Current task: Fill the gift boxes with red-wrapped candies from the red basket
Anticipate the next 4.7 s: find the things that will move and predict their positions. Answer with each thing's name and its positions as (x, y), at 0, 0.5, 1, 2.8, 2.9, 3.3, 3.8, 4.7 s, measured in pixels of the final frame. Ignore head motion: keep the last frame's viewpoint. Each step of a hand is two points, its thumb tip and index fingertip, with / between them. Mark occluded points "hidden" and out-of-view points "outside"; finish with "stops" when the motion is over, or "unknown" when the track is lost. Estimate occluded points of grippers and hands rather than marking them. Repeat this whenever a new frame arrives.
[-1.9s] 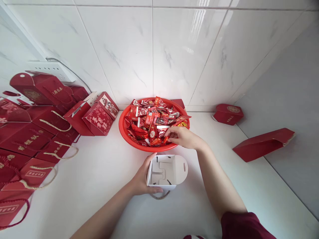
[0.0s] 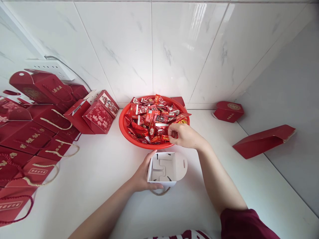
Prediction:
right hand: (173, 138)/(172, 139) (158, 138)/(150, 132) (154, 139)/(148, 134) unknown

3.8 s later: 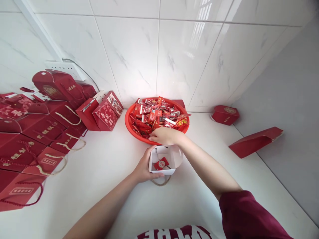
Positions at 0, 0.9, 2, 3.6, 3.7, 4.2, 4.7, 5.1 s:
red candy with white floral label: hidden hidden hidden hidden hidden (155, 105) (176, 127) (170, 142)
right hand: (150, 138)/(155, 143) (151, 123)/(153, 124) unknown

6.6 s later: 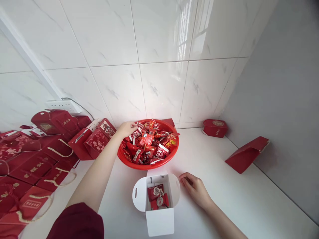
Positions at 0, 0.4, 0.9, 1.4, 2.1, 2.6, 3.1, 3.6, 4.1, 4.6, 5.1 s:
red candy with gold emblem: hidden hidden hidden hidden hidden hidden hidden hidden (146, 126) (156, 151) (155, 171)
left hand: (137, 125)/(136, 126) (139, 121)/(138, 120) (145, 125)/(145, 125) (144, 125)/(142, 125) (137, 136)/(137, 136) (149, 122)/(148, 120) (147, 123)/(145, 122) (147, 123)/(145, 122) (150, 126)/(149, 125) (155, 154)/(153, 146) (152, 168)/(154, 165)

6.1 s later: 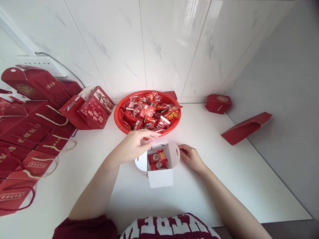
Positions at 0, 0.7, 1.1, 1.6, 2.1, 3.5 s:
red gift box with rope handles: (159, 160) (159, 160) (161, 169) (161, 168) (163, 167) (125, 161)
left hand: (155, 143)/(161, 138) (142, 177)/(144, 154) (131, 169)/(146, 152) (151, 179)/(154, 162) (156, 176)/(164, 166) (141, 153)/(128, 142)
right hand: (180, 150)/(176, 151) (181, 183)/(180, 150) (172, 172)/(178, 147) (171, 167)/(166, 156) (170, 170)/(164, 160) (167, 187)/(160, 186)

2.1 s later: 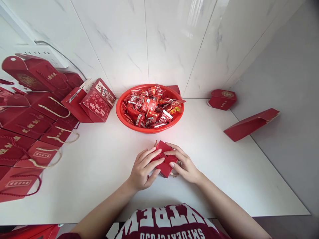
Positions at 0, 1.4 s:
red gift box with rope handles: (163, 160) (126, 155)
left hand: (157, 168)/(165, 159) (142, 146)/(130, 135)
right hand: (171, 163)/(165, 154) (167, 180)/(160, 178)

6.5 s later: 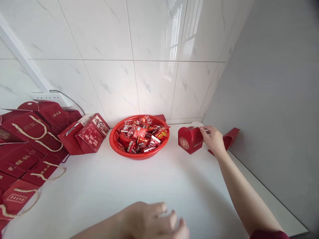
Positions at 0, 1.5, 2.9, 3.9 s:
small red gift box with rounded top: (190, 139) (158, 184) (155, 180) (161, 188)
left hand: (174, 227)/(177, 232) (150, 183)/(140, 192) (152, 198)/(147, 183) (164, 207)/(148, 165)
right hand: (200, 129)/(199, 129) (156, 180)/(167, 188) (166, 178)/(157, 166) (172, 161)/(160, 174)

